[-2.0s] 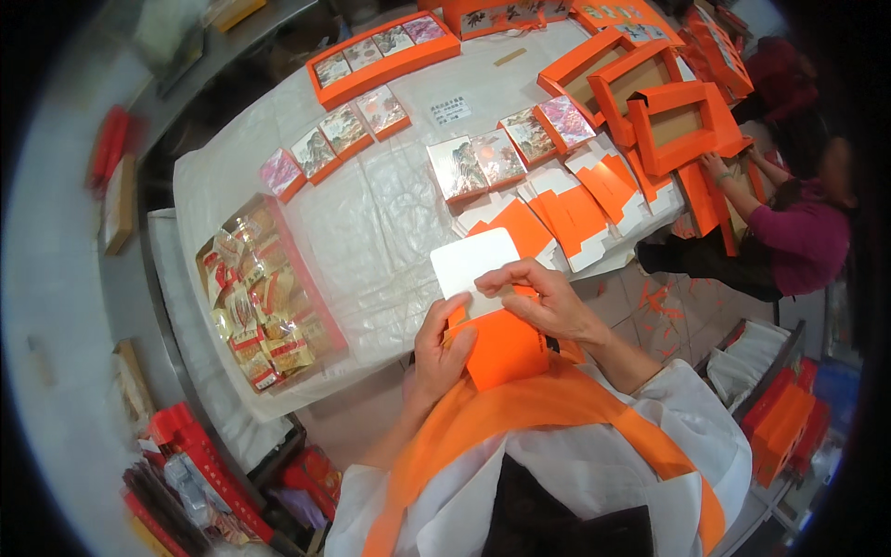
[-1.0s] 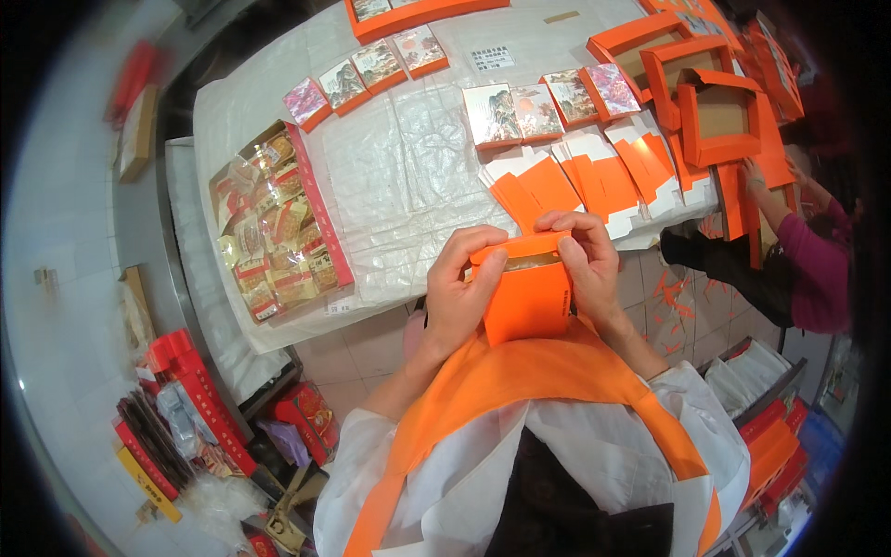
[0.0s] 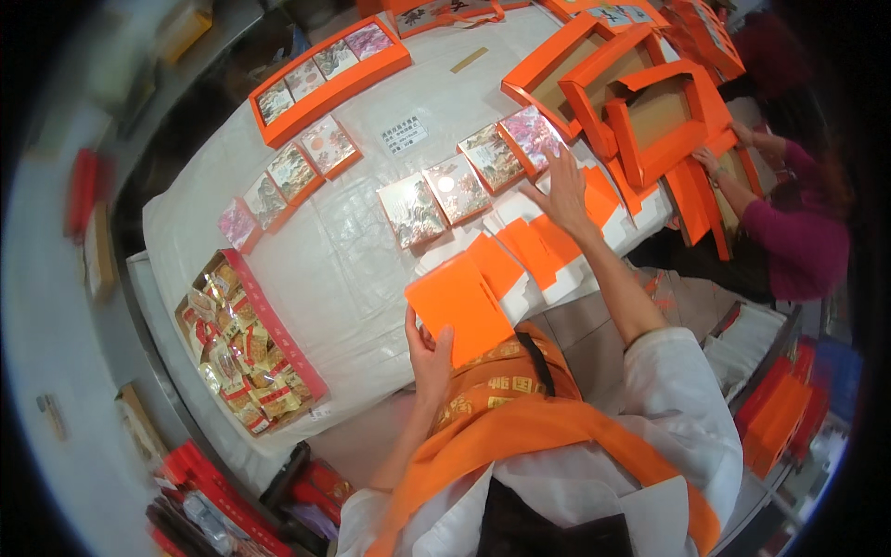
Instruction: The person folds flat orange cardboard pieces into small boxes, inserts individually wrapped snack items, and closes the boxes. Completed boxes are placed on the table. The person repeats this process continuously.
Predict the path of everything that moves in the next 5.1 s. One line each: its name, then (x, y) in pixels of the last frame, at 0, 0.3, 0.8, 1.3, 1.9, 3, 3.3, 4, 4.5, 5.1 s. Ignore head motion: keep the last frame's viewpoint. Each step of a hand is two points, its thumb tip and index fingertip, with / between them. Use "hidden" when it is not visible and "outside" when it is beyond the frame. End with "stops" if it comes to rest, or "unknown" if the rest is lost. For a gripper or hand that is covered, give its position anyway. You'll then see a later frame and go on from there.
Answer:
orange box with golden landscape print: (458, 308) (484, 193) (481, 156) (487, 158) (494, 150) stops
orange box with red sun print: (487, 265) (487, 265) (487, 265) (487, 265) (487, 265) (487, 265) (487, 265) (487, 265) (482, 271) (440, 269)
left hand: (449, 328)/(417, 305) (477, 203)/(446, 198) (487, 163)/(454, 164) (479, 179)/(455, 182) (485, 190)/(466, 186) (488, 252)/(475, 248) (490, 250)/(478, 246) (487, 249)/(477, 245) (474, 262)/(472, 257) (406, 288)/(420, 267)
right hand: (527, 189)/(544, 149) (526, 154)/(535, 121) (517, 162)/(523, 126) (518, 160)/(513, 145) (623, 197)/(632, 183) (626, 196)/(629, 183) (625, 202)/(628, 182) (620, 207)/(626, 179) (633, 199)/(630, 182) (510, 306)/(502, 284)

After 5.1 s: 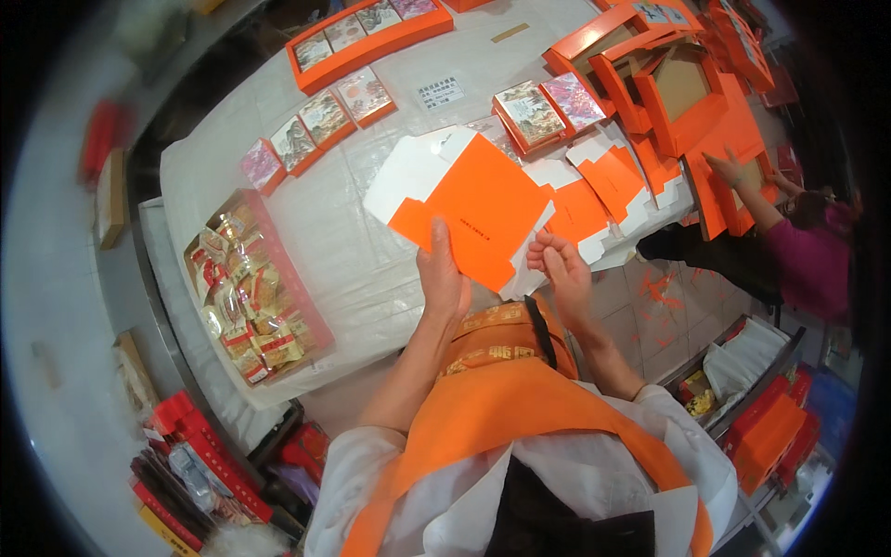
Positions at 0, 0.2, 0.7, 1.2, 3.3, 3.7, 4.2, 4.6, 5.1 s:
orange box with red sun print: (473, 209) (455, 245) (413, 269) (426, 355) (411, 398) (436, 385) (420, 379) (302, 375) (280, 350)
gold wrapped snack: hidden hidden hidden hidden hidden hidden hidden (264, 298) (254, 268)
left hand: (438, 223)/(452, 208) (408, 264)/(427, 240) (390, 293)/(392, 276) (420, 372)/(380, 313) (369, 364)/(386, 350) (394, 356)/(406, 342) (399, 352)/(394, 345) (279, 391)/(282, 384) (261, 378)/(268, 375)
right hand: (539, 256)/(533, 235) (511, 269)/(490, 253) (418, 330)/(411, 320) (447, 301)/(431, 265) (435, 346)/(415, 344) (443, 331)/(434, 336) (393, 336)/(389, 340) (276, 302)/(257, 306) (245, 261)/(241, 246)

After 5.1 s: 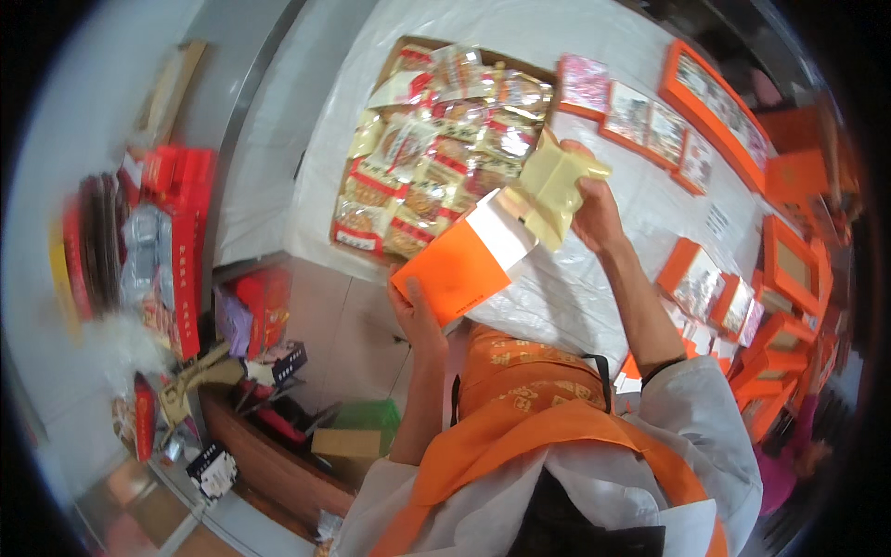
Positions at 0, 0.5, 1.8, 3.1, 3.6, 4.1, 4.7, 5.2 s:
orange box with red sun print: (457, 267) (621, 326) (662, 466) (662, 465) (663, 466) (661, 465) (661, 461) (662, 438)
gold wrapped snack: (555, 188) (686, 314) hidden hidden hidden hidden hidden hidden
left hand: (409, 279)/(398, 268) (578, 320)/(562, 288) (641, 430)/(640, 417) (642, 414)/(655, 410) (644, 418)/(658, 409) (642, 417)/(654, 406) (637, 409)/(648, 399) (640, 397)/(640, 356)
right hand: (569, 180)/(554, 146) (699, 332)/(695, 311) (657, 427)/(671, 416) (665, 423)/(666, 415) (669, 423)/(666, 414) (672, 421)/(668, 412) (673, 420)/(669, 412) (684, 393)/(681, 391)

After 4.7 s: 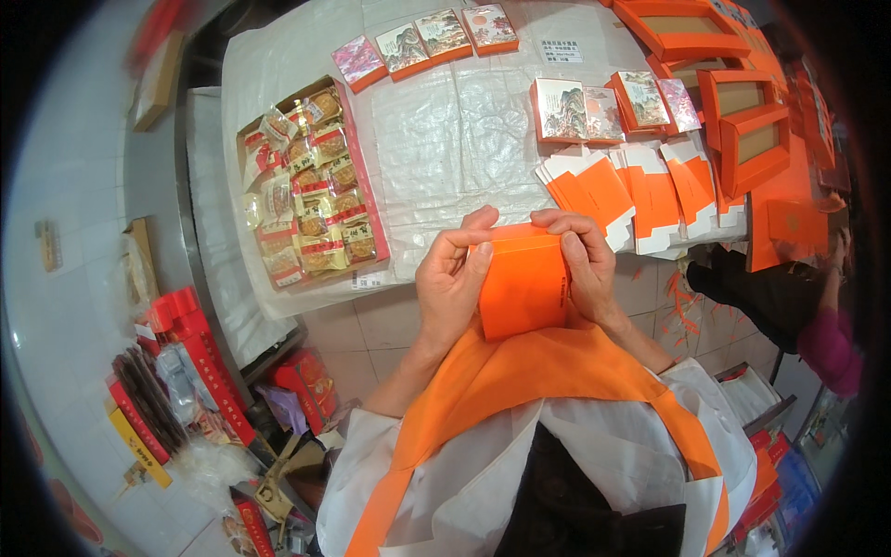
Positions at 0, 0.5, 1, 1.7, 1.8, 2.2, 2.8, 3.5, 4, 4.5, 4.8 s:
orange box with golden landscape print: (642, 100) (642, 100) (642, 100) (642, 100) (642, 100) (642, 100) (626, 79) (617, 65) stops
orange box with red sun print: (523, 281) (538, 259) (558, 209) (602, 113) (602, 108) (602, 108) (587, 85) (579, 68) stops
orange box with mountain print: (590, 194) (590, 194) (590, 194) (590, 194) (590, 194) (590, 194) (590, 194) (610, 164) (633, 158) (662, 199) (497, 301)
orange box with gray mountain print: (560, 110) (560, 110) (560, 110) (560, 110) (560, 110) (561, 109) (543, 79) (533, 67) stops
orange box with pink print: (678, 104) (678, 104) (678, 104) (678, 104) (678, 104) (678, 104) (659, 77) (652, 68) stops
left hand: (488, 250)/(491, 233) (491, 238)/(487, 205) (538, 207)/(520, 190) (531, 221)/(525, 216) (537, 225)/(531, 220) (549, 136)/(558, 147) (553, 96)/(566, 107) (569, 216)/(558, 212) (573, 194)/(572, 196) (535, 190)/(544, 183) (504, 213)/(503, 197)
right hand: (566, 237)/(550, 230) (574, 203)/(566, 203) (589, 188)/(561, 181) (617, 133)/(612, 136) (619, 138)/(614, 142) (701, 143)/(688, 144) (661, 97)/(665, 106) (598, 223)/(607, 189) (599, 221)/(607, 199) (581, 215)/(564, 207) (533, 276)/(526, 292)

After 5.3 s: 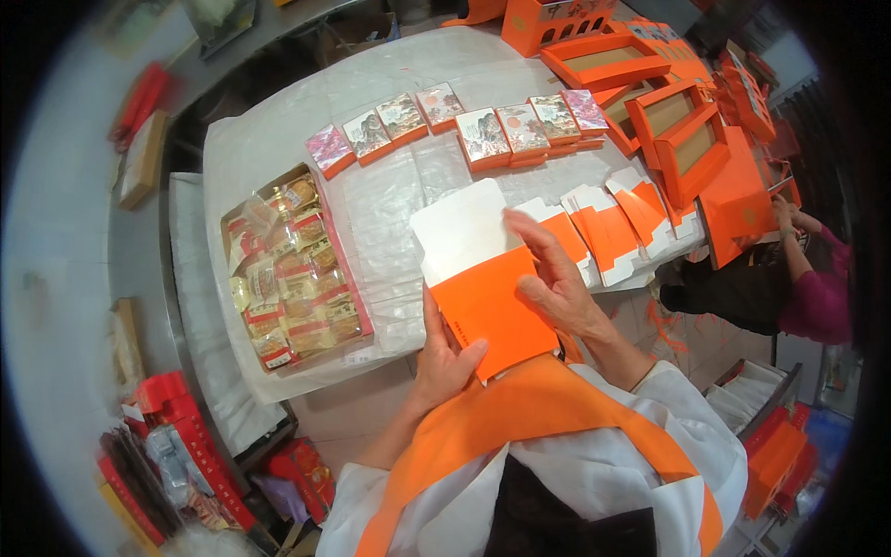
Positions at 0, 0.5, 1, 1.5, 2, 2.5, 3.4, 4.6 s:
orange box with mountain print: (490, 299) (504, 311) (507, 312) (510, 312) (408, 363) (320, 415) (342, 295) (466, 326)
left hand: (479, 340)/(426, 282) (477, 295)/(475, 274) (487, 290)/(479, 274) (484, 289)/(486, 277) (387, 352)/(370, 352) (306, 443)/(314, 442) (317, 325)/(308, 315) (446, 308)/(433, 298)
right hand: (520, 275)/(509, 237) (525, 269)/(522, 272) (523, 271)/(521, 258) (530, 257)/(521, 262) (372, 297)/(372, 303) (318, 341)/(293, 312) (373, 258)/(368, 252) (483, 283)/(481, 268)

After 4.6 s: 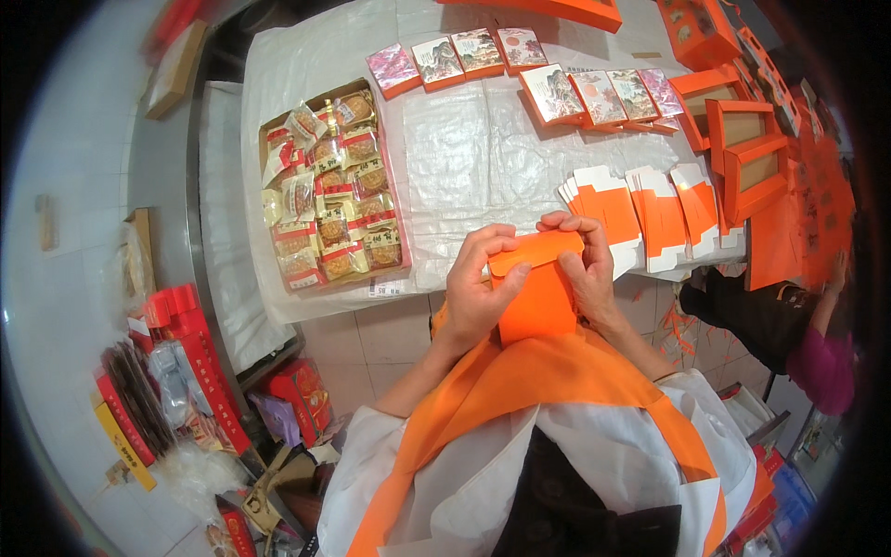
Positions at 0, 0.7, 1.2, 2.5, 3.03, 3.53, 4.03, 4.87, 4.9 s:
orange box with mountain print: (536, 285) (537, 289) (536, 288) (549, 246) (445, 171) (438, 168) stops
flat orange box blank: (661, 217) (661, 217) (661, 217) (661, 217) (661, 217) (661, 217) (658, 217) (587, 146) (587, 147)
left hand: (520, 263)/(509, 249) (518, 251)/(524, 236) (509, 254)/(518, 240) (546, 254)/(543, 226) (422, 188)/(400, 185) (528, 229)/(521, 220) (576, 234)/(570, 228) (545, 159)/(562, 157) (538, 160)/(556, 155)
right hand: (562, 244)/(562, 228) (572, 237)/(561, 231) (572, 238)/(556, 235) (543, 195)/(525, 187) (469, 191)/(466, 183) (607, 218)/(625, 206) (642, 247)/(659, 228) (602, 223)/(599, 204) (606, 217)/(597, 203)

